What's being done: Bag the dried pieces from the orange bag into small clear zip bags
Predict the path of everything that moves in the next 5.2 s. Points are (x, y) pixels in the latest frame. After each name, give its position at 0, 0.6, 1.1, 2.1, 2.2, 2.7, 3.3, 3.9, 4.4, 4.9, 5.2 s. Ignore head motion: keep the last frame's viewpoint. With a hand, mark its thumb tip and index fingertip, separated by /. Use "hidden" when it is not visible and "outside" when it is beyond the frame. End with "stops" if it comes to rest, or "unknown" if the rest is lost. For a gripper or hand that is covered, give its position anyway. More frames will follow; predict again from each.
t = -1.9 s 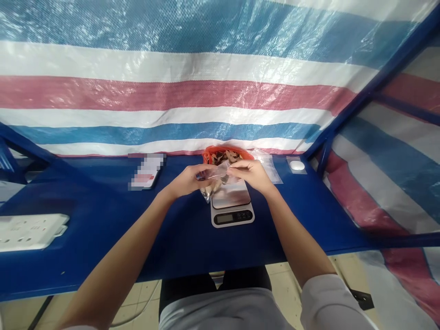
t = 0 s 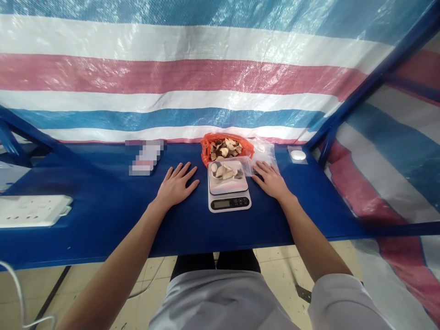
left hand: (197, 181)/(197, 168) (197, 181)/(197, 168) (203, 172)/(203, 161) (222, 166)/(226, 159) (226, 159)/(229, 153) (230, 153)/(225, 153) (218, 144)/(214, 149) (218, 153)/(215, 157) (214, 154)/(212, 160) stops
right hand: (253, 176)/(251, 167) (253, 176)/(251, 167) (257, 165)/(253, 161) (246, 164)/(244, 162) (244, 160)/(241, 158) (237, 144)/(233, 144) (234, 145)/(234, 147) (233, 149)/(232, 150) (234, 150)/(233, 154) stops

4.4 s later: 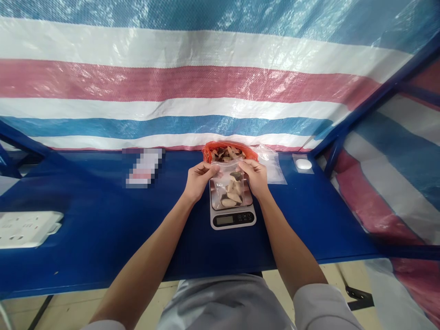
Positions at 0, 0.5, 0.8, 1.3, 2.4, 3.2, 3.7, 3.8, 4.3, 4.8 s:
clear zip bag filled with dried pieces: (229, 186) (229, 186) (229, 186) (229, 187) (229, 190) stops
left hand: (219, 167)/(216, 172) (216, 167)/(215, 168) (216, 167)/(215, 170) (219, 168)/(218, 171) (223, 170)/(222, 174) (227, 172)/(225, 173) stops
right hand: (239, 162)/(238, 165) (242, 162)/(239, 167) (241, 163)/(239, 165) (238, 163)/(238, 167) (235, 167)/(236, 170) (234, 168)/(234, 171) (234, 170)/(235, 176) stops

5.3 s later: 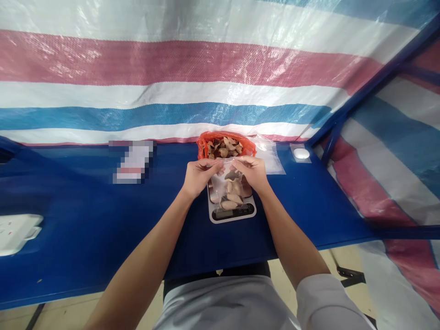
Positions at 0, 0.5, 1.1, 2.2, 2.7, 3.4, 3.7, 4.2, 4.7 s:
clear zip bag filled with dried pieces: (228, 185) (229, 185) (229, 183) (222, 180) (188, 165) (172, 155) (168, 153) stops
left hand: (224, 164)/(222, 166) (221, 161)/(220, 164) (221, 161)/(219, 165) (219, 158)/(217, 161) (174, 144)/(176, 152) (167, 159)/(169, 151) (174, 170)/(177, 159) (167, 166)/(170, 158) (165, 164)/(170, 156)
right hand: (231, 161)/(231, 165) (232, 160)/(232, 162) (232, 159)/(231, 162) (231, 157)/(229, 160) (197, 141)/(196, 142) (182, 135)/(183, 141) (175, 156)/(173, 155) (174, 166)/(171, 161) (181, 161)/(178, 159)

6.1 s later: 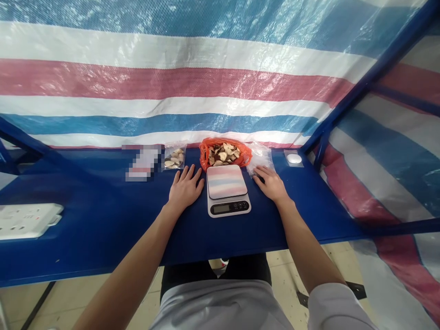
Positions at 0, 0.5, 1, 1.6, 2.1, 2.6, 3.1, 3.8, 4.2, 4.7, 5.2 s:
small clear zip bag: hidden hidden (262, 159) (230, 163) (222, 161) (210, 164) (213, 166) (217, 174) (215, 175) (216, 178) (221, 173)
left hand: (202, 180)/(200, 169) (202, 181)/(201, 170) (201, 180)/(202, 173) (224, 156)/(224, 165) (214, 155)/(209, 150) (205, 155)/(203, 147) (202, 157)/(203, 151) (225, 151)/(223, 161) (222, 155)/(220, 161) (225, 163)/(221, 170) (224, 167)/(220, 155)
right hand: (254, 177)/(252, 170) (256, 173)/(252, 171) (266, 155)/(261, 156) (241, 147)/(237, 151) (234, 152)/(228, 153) (225, 145)/(220, 148) (219, 154)/(219, 155) (226, 159)/(222, 158) (223, 162)/(219, 161) (227, 161)/(225, 159) (228, 160)/(227, 159)

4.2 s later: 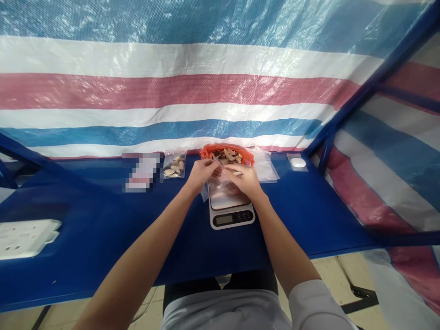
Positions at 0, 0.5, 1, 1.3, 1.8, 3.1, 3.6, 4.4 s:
small clear zip bag: (217, 183) (218, 187) (223, 181) (228, 180) (222, 172) (212, 167) (204, 169) (213, 165)
left hand: (223, 163)/(222, 169) (227, 171)/(224, 178) (227, 176)/(221, 162) (238, 191)/(223, 155) (229, 177)/(220, 155) (222, 168)/(214, 155) (214, 167)/(206, 154) (223, 164)/(216, 152)
right hand: (225, 170)/(221, 169) (229, 169)/(227, 166) (231, 167)/(229, 166) (229, 167)/(226, 165) (229, 160)/(226, 156) (225, 155)/(221, 155) (223, 161)/(221, 162) (226, 156)/(223, 154)

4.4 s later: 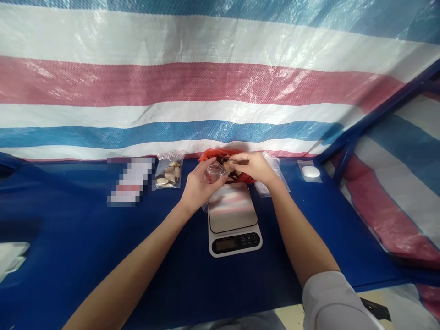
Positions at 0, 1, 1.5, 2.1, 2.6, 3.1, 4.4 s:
small clear zip bag: (214, 178) (219, 185) stops
pale dried pieces: (231, 168) (232, 175) (236, 179) (227, 178) (224, 173) (225, 174) (217, 183)
left hand: (227, 177)/(218, 160) (232, 184)/(224, 164) (233, 187)/(225, 162) (233, 188)/(224, 161) (230, 183)/(221, 158) (231, 184)/(223, 158) (229, 186)/(225, 166)
right hand: (230, 166)/(226, 163) (235, 176)/(227, 172) (237, 179)/(229, 178) (229, 178)/(227, 182) (235, 169)/(230, 165) (235, 177)/(230, 176) (231, 173)/(224, 169)

